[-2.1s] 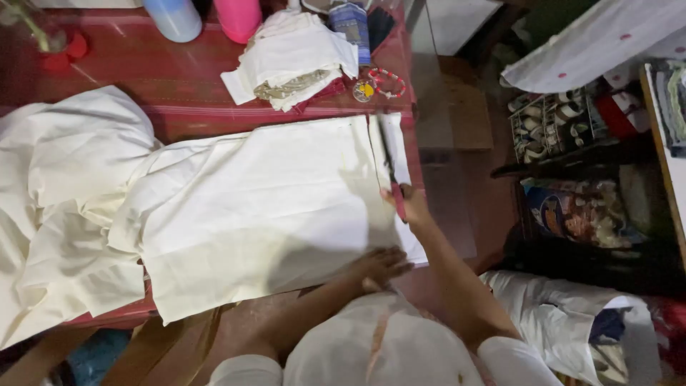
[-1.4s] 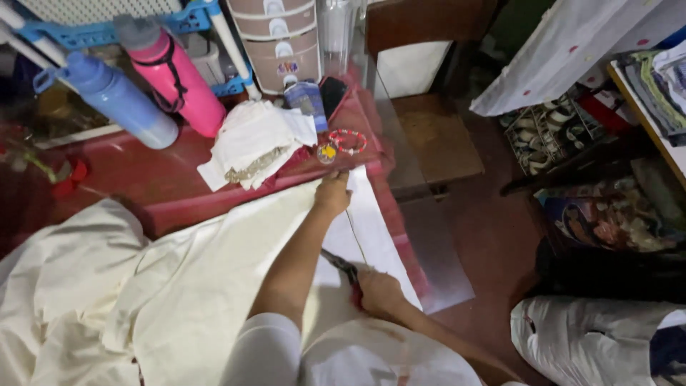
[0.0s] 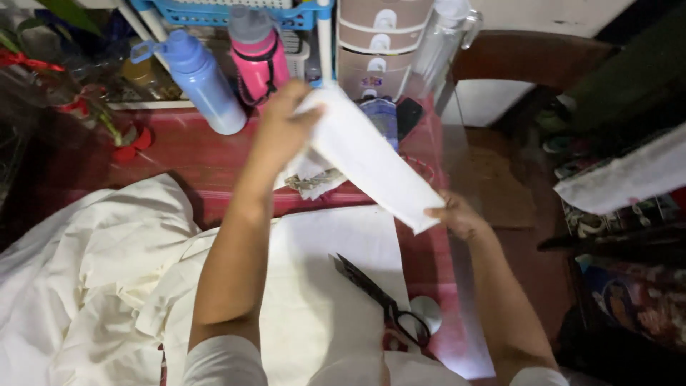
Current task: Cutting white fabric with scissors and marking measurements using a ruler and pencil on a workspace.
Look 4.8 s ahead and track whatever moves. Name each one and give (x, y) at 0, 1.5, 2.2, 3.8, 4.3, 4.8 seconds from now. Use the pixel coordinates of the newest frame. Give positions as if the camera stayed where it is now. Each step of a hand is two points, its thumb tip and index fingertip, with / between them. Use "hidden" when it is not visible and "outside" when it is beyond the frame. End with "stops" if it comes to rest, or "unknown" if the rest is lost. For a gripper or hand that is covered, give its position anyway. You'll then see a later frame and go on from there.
large scissors with red-wrapped handle: (384, 301) (384, 301) (384, 301) (384, 301) (384, 301) (377, 284)
white fabric strip: (370, 159) (330, 147) (324, 148) stops
small round clear pin container with yellow piece: (396, 179) (396, 179) (394, 177) (417, 190) (420, 183) (420, 183)
left hand: (322, 108)/(318, 95) (276, 163)/(260, 159) (290, 183)/(275, 172) unknown
right hand: (421, 214)/(425, 201) (273, 162)/(272, 159) (402, 171)/(403, 167) (413, 195)/(415, 181) (417, 259)/(418, 249) (394, 319)/(400, 302)

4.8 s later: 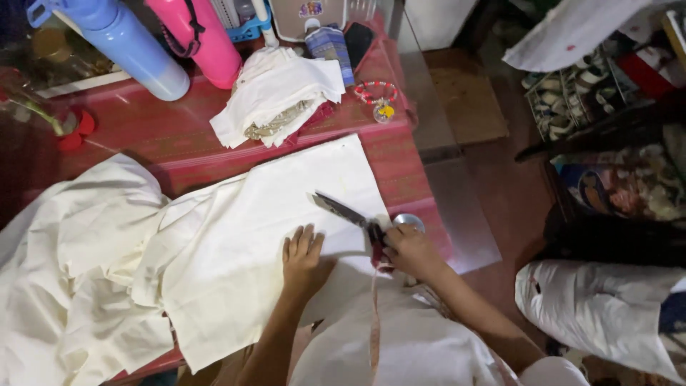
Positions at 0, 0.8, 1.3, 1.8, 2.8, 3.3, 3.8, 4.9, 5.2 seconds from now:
large scissors with red-wrapped handle: (362, 223) (366, 228) (389, 293) (410, 361) (405, 349) (404, 345) (406, 343) (402, 344) (402, 336)
left hand: (336, 260)/(321, 235) (339, 258)/(324, 232) (337, 256)/(325, 233) (374, 299)/(372, 287) (371, 305)/(373, 302) (373, 307)/(374, 300) (372, 308)/(372, 303) stops
right hand: (386, 252)/(388, 235) (387, 252)/(387, 238) (395, 320)/(402, 301) outside (405, 373)/(416, 376) (403, 373)/(415, 371) (404, 368)/(416, 369) (402, 371)/(414, 378) (401, 357)/(411, 360)

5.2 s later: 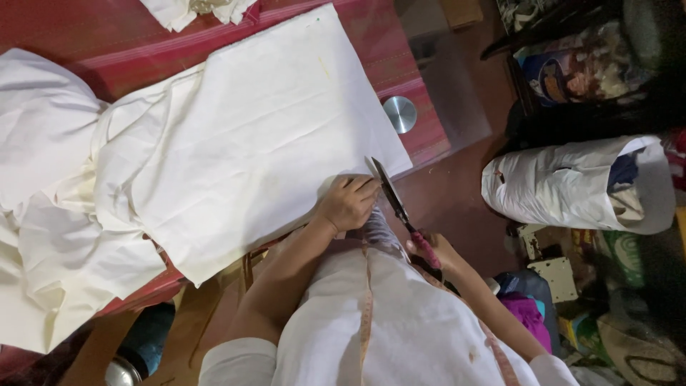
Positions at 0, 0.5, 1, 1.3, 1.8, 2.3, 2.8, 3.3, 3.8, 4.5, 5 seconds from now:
large scissors with red-wrapped handle: (407, 221) (403, 216) (404, 215) (398, 205) (397, 203) (398, 199) (395, 194) (395, 193) (398, 185) (394, 187) (390, 180)
left hand: (377, 197)/(373, 196) (377, 199)/(376, 193) (377, 200)/(377, 193) (375, 200)/(379, 190) (377, 200)/(378, 191) (374, 201)/(380, 191) (366, 204)/(377, 193) (366, 206)/(382, 190) (368, 221)/(381, 194) (374, 207)/(389, 192) (384, 193)/(389, 187)
right hand: (405, 243)/(412, 246) (406, 237)/(412, 244) (400, 239)/(416, 249) (399, 228)/(408, 232) (396, 225)/(405, 233) (402, 223)/(409, 232) (393, 216)/(406, 223) (394, 214)/(412, 221) (402, 202)/(408, 205) (392, 207)/(402, 211) (382, 202)/(392, 203)

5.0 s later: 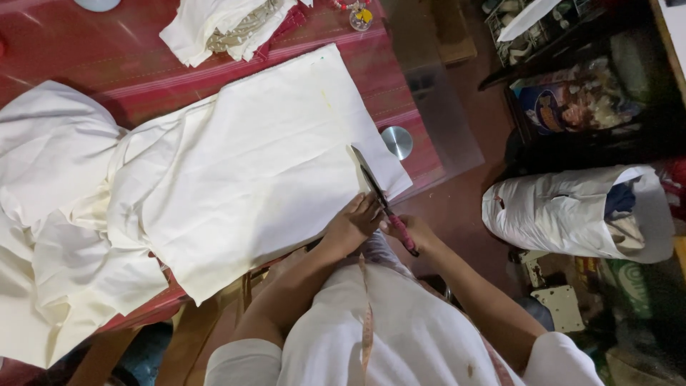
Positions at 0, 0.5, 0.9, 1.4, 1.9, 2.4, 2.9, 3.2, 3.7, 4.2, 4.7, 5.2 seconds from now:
large scissors with red-wrapped handle: (386, 205) (385, 203) (383, 198) (379, 194) (375, 187) (371, 181) (366, 171) (363, 168) (359, 160) (357, 155) (353, 146) (352, 145)
left hand: (380, 218)/(384, 212) (377, 214)/(381, 206) (382, 218)/(381, 215) (377, 214)/(380, 212) (378, 224)/(385, 214) (382, 242)/(384, 220) (383, 239)/(383, 220) (385, 237)/(381, 219) (382, 222)/(381, 218) stops
right hand: (378, 226)/(388, 228) (380, 226)/(395, 233) (379, 218)/(390, 225) (376, 217)/(383, 223) (373, 208)/(381, 212) (365, 204)/(375, 210) (369, 192)/(371, 199) (363, 186)/(366, 195) (359, 176)/(366, 192) (355, 172)/(369, 181) (353, 162)/(366, 172) (345, 160)/(362, 167)

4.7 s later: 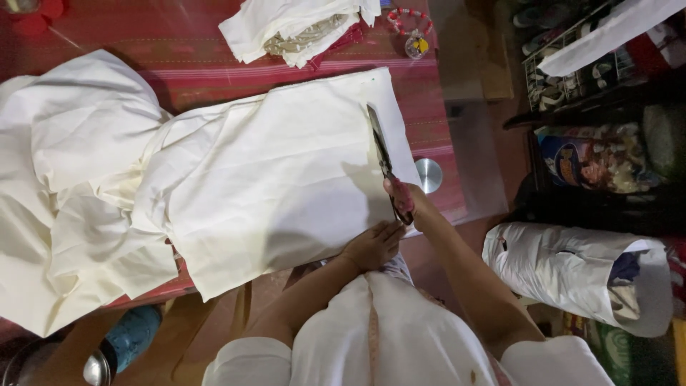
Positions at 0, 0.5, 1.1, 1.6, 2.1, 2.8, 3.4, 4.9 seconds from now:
large scissors with red-wrapped handle: (387, 168) (386, 167) (386, 161) (384, 158) (385, 156) (388, 152) (388, 149) (384, 139)
left hand: (400, 247)/(399, 242) (400, 245)/(400, 241) (396, 241)/(393, 242) (361, 85)/(362, 75) (363, 66)/(363, 65) (384, 191)/(386, 187) (387, 193)/(390, 190) (386, 199)/(395, 187)
right hand: (384, 184)/(394, 196) (377, 180)/(390, 190) (375, 176)/(382, 179) (376, 180)/(379, 184) (378, 177)/(381, 188) (381, 172)/(387, 181) (385, 172)/(389, 186) (383, 164)/(388, 178)

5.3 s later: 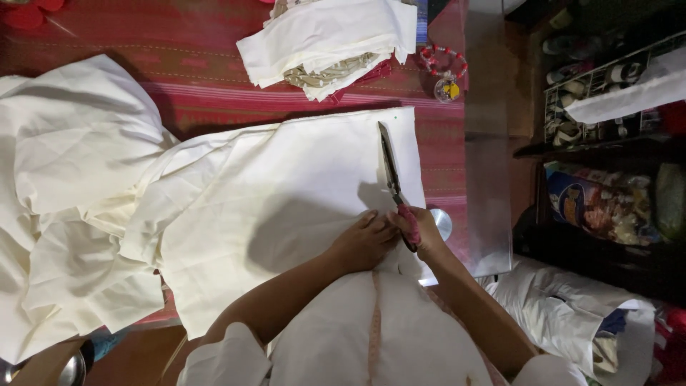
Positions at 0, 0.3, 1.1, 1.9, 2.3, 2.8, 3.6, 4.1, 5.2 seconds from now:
large scissors with red-wrapped handle: (397, 191) (394, 179) (390, 167) (404, 155) (378, 225) (360, 210) stops
white fabric strip: (412, 191) (412, 191) (412, 191) (412, 191) (412, 191) (418, 188) (412, 186) (415, 198) (384, 85)
left hand: (389, 247)/(400, 236) (388, 247)/(398, 235) (386, 248)/(399, 235) (384, 248)/(394, 237) (382, 126)/(386, 106) (411, 121)/(407, 126) (366, 137)/(367, 137) (368, 153)/(371, 143) (301, 45)/(311, 13)
right hand: (385, 212)/(398, 224) (388, 198)/(394, 212) (382, 183)/(394, 197) (392, 188)/(402, 195) (373, 246)/(388, 244) (377, 241)/(388, 241) (458, 123)/(452, 124) (444, 97)/(452, 91) (441, 151)/(443, 143)

